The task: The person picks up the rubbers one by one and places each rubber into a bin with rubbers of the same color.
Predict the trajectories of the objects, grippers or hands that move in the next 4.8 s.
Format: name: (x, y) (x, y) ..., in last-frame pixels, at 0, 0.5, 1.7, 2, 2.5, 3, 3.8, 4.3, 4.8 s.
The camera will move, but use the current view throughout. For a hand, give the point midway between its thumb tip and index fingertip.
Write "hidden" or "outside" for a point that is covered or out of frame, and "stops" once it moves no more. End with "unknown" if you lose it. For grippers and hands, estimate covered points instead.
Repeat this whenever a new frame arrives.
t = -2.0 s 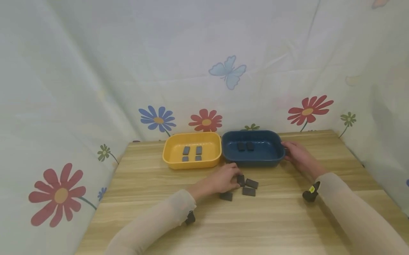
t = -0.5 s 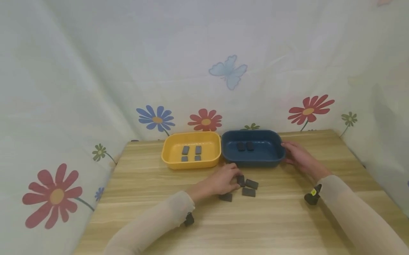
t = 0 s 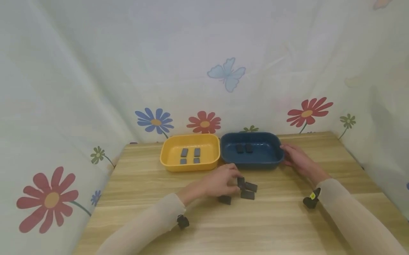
black rectangular rubber: (241, 183) (250, 152) (255, 146) (255, 147) (256, 147) (256, 147) stops
left hand: (237, 181) (247, 154) (251, 145) (251, 147) (252, 147) (253, 148) (251, 144) (241, 170) (223, 195)

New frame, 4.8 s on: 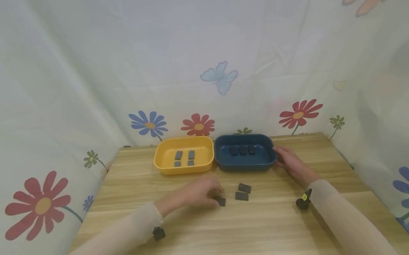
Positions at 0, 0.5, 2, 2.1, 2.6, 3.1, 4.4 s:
black rectangular rubber: (220, 201) (219, 202) (234, 171) (235, 166) (236, 153) (235, 155) (234, 157)
left hand: (217, 196) (214, 200) (229, 171) (231, 166) (233, 153) (232, 156) (231, 158)

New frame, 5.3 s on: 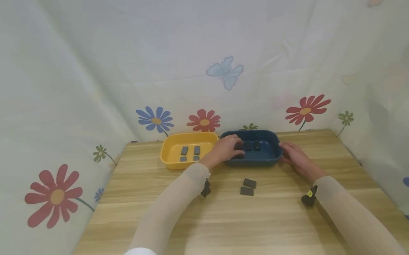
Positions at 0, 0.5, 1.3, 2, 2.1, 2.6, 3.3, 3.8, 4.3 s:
black rectangular rubber: (250, 183) (250, 183) (250, 183) (251, 181) (251, 181) (255, 178) (252, 149) (250, 151) (249, 152)
left hand: (238, 149) (241, 169) (244, 182) (245, 179) (246, 180) (250, 176) (248, 149) (247, 152) (246, 153)

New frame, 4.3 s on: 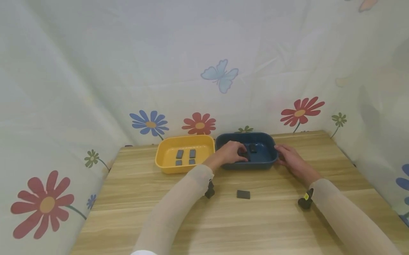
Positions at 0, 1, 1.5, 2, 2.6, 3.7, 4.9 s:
black rectangular rubber: (243, 194) (243, 194) (243, 194) (243, 194) (243, 194) (246, 195) (252, 153)
left hand: (242, 156) (242, 155) (242, 140) (240, 153) (237, 185) (242, 194) (250, 153)

